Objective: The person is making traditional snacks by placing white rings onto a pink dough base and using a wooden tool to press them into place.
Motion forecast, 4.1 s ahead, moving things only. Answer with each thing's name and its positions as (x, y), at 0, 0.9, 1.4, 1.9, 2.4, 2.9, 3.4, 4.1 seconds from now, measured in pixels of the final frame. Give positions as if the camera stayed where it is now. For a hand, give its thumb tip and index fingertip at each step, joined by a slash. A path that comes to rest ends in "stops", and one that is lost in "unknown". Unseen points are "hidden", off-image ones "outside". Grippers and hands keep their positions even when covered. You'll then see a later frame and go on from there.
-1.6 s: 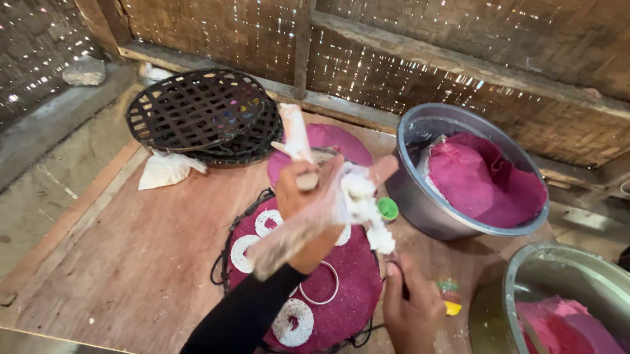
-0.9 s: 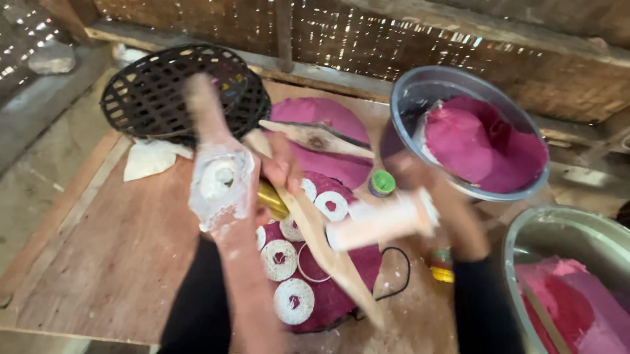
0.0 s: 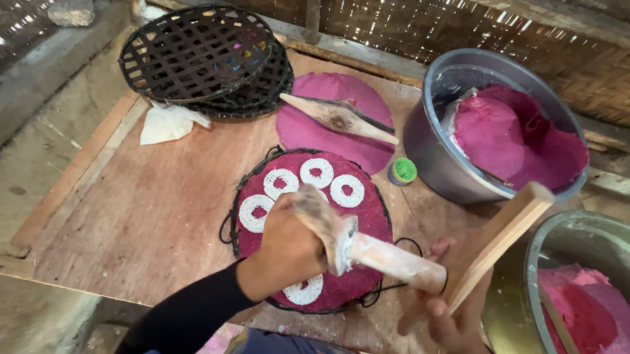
wooden press barrel with brass nozzle: (337, 241) (367, 226) (353, 228) (337, 226) (334, 236) (350, 239) (325, 226) (370, 221)
pale wooden press plunger: (463, 275) (423, 220) (391, 212) (373, 218) (365, 232) (376, 231) (349, 220) (405, 220)
left hand: (350, 237)/(342, 228) (354, 253)/(366, 204) (276, 144)/(346, 126) (279, 165)/(306, 162) (284, 164)/(294, 181) (301, 167)/(305, 184) (277, 151)/(282, 172) (332, 222)/(363, 184)
right hand: (435, 301)/(479, 238) (455, 281)/(416, 279) (437, 241)/(399, 257) (423, 245)/(397, 262) (398, 259)/(392, 268) (408, 255)/(415, 280) (371, 245)/(384, 259) (422, 249)/(410, 259)

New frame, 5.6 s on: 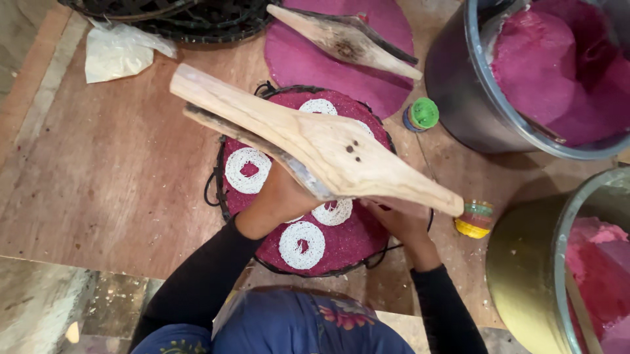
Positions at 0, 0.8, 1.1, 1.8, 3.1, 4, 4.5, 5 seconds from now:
wooden press barrel with brass nozzle: (310, 182) (426, 102) (422, 100) (419, 215) (346, 236) (331, 234) (352, 201) (318, 211)
pale wooden press plunger: (340, 152) (463, 101) (453, 103) (457, 230) (368, 221) (357, 225) (386, 201) (320, 172)
thin white ring mold: (320, 204) (320, 204) (370, 185) (335, 227) stops
left hand: (343, 192)/(332, 145) (234, 220)/(207, 198) (246, 228)/(225, 209) (299, 86)/(272, 45) (286, 149)/(289, 175) (273, 153)/(275, 177) (373, 232)/(384, 203) (344, 200)/(324, 165)
right hand: (360, 201)/(364, 184) (407, 150)/(409, 138) (407, 146)/(401, 144) (397, 279)/(397, 260) (390, 237)/(415, 270) (378, 241)/(413, 268) (418, 231)/(406, 252) (357, 240)/(363, 226)

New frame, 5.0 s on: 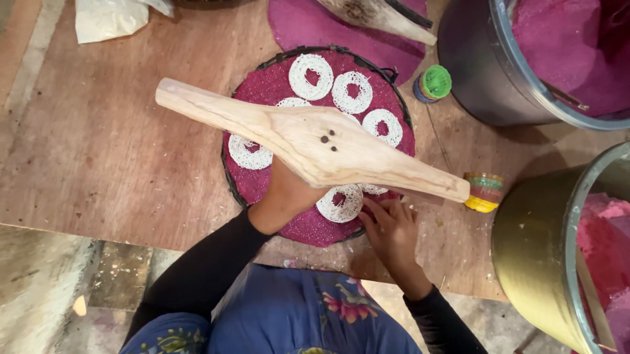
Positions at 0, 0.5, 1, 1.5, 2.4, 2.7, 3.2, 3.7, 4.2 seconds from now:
wooden press barrel with brass nozzle: (320, 184) (304, 182) (282, 180) (268, 180) (215, 189) (352, 223) (324, 208) (337, 265) (291, 199)
pale wooden press plunger: (323, 143) (310, 141) (281, 137) (267, 137) (290, 200) (416, 263) (469, 298) (496, 144) (278, 41)
dough-covered knife: (563, 96) (563, 96) (563, 96) (563, 96) (563, 96) (563, 96) (563, 96) (534, 95) (515, 95)
thin white ring mold: (340, 200) (340, 200) (334, 202) (321, 213) (275, 221) stops
left hand: (348, 173)/(327, 135) (335, 176)/(314, 137) (311, 169)/(291, 135) (300, 168)/(278, 136) (325, 182)/(325, 155) (371, 203)/(387, 178) (286, 255)/(303, 223) (333, 242)/(343, 201) (250, 163)/(252, 126)
right hand: (360, 215)/(366, 201) (357, 210)/(354, 203) (334, 234)/(344, 175) (326, 244)/(332, 174) (401, 189)/(406, 179) (575, 60)/(532, 36) (415, 288)/(441, 272) (367, 95)/(377, 49) (513, 72)/(523, 66)

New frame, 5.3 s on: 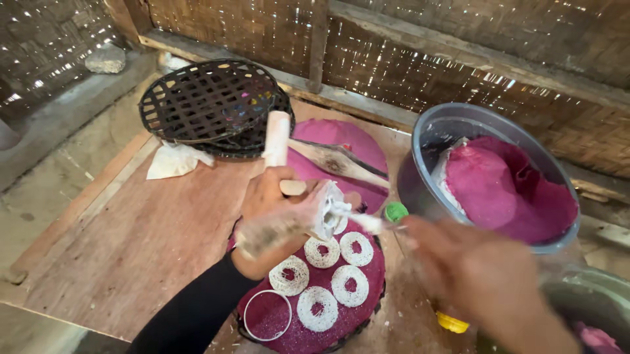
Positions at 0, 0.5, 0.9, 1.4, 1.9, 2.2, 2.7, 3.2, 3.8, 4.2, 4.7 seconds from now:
wooden press barrel with brass nozzle: (320, 209) (298, 202) (255, 184) (280, 188) (297, 212) (303, 209) (288, 194) (303, 230) (203, 147) (232, 206) (287, 260)
pale wooden press plunger: (278, 162) (250, 155) (222, 142) (230, 143) (238, 154) (258, 152) (238, 141) (242, 148) (214, 94) (323, 280) (401, 252)
dough-covered knife: (379, 224) (353, 209) (323, 247) (340, 256) (350, 248) (357, 243) (370, 247) (367, 242) (484, 179) (479, 214) (479, 214)
left hand: (324, 200)/(295, 181) (322, 198)/(302, 180) (278, 197)/(253, 181) (304, 190)/(291, 179) (292, 199)/(296, 189) (299, 197)/(286, 181) (308, 181)/(289, 165) (313, 184)/(300, 184) (228, 149)/(215, 137) (272, 163)/(274, 156) (299, 274)/(296, 242)
right hand: (420, 259)/(410, 226) (389, 260)/(386, 225) (337, 282)/(337, 257) (364, 291)/(358, 266) (391, 293)/(372, 254) (383, 282)/(366, 258) (387, 288)/(374, 266) (391, 270)/(384, 246) (492, 186)/(496, 177) (342, 218)/(325, 221) (402, 276)/(398, 224)

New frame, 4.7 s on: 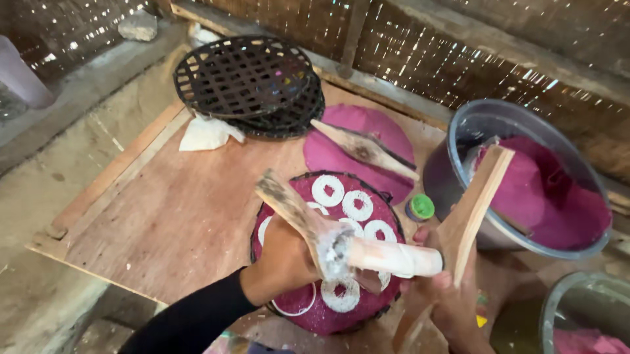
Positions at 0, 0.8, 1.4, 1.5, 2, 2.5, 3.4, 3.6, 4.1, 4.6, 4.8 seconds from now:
wooden press barrel with brass nozzle: (333, 248) (318, 271) (307, 292) (304, 291) (297, 294) (307, 286) (324, 283) (310, 263) (205, 259) (202, 258) (196, 255)
pale wooden press plunger: (443, 256) (347, 257) (321, 276) (318, 275) (310, 275) (323, 272) (343, 271) (330, 250) (193, 225) (193, 227) (188, 224)
left hand: (343, 262)/(343, 231) (328, 287)/(327, 262) (232, 214)/(247, 229) (234, 214)/(244, 233) (234, 211)/(238, 234) (248, 214)/(248, 238) (272, 220)/(299, 218) (326, 287)/(328, 253) (230, 245)/(214, 225) (228, 245)/(213, 225) (223, 246)/(210, 225)
right hand: (445, 278)/(440, 229) (380, 315)/(354, 303) (366, 287)/(354, 326) (357, 286)/(348, 325) (344, 290)/(359, 329) (355, 288)/(387, 318) (367, 290)/(388, 323) (375, 275)/(367, 311) (324, 323)/(309, 314) (310, 317)/(299, 289) (296, 328)/(286, 271)

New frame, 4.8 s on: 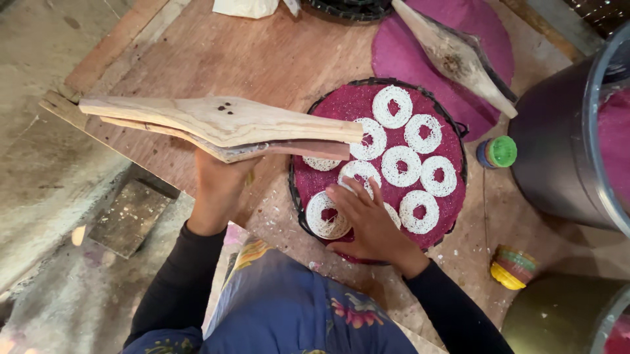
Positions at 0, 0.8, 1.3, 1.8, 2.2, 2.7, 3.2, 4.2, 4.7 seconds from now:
wooden press barrel with brass nozzle: (231, 151) (242, 108) (244, 53) (285, 37) (290, 42) stops
pale wooden press plunger: (224, 116) (250, 84) (244, 24) (286, 12) (292, 19) stops
thin white ring mold: (329, 214) (437, 290) (431, 291) stops
stained wooden press with red nozzle: (455, 59) (455, 59) (467, 55) (517, 50) (448, 153) (394, 191) (352, 210) (389, 196) (452, 247)
left hand: (265, 151)/(250, 121) (268, 121)/(261, 92) (271, 70)/(267, 42) (299, 54)/(289, 40) (430, 200)/(446, 127) (287, 38)/(346, 71) (273, 112)/(279, 140) (334, 239)/(361, 170) (408, 209)/(413, 192)
right hand: (330, 248)/(330, 190) (433, 299)/(446, 262) (466, 103)/(520, 58) (508, 113)/(484, 123) (473, 205)/(445, 197) (429, 227)/(408, 236) (381, 237)/(395, 266) (421, 249)/(402, 228) (574, 124)/(578, 86)

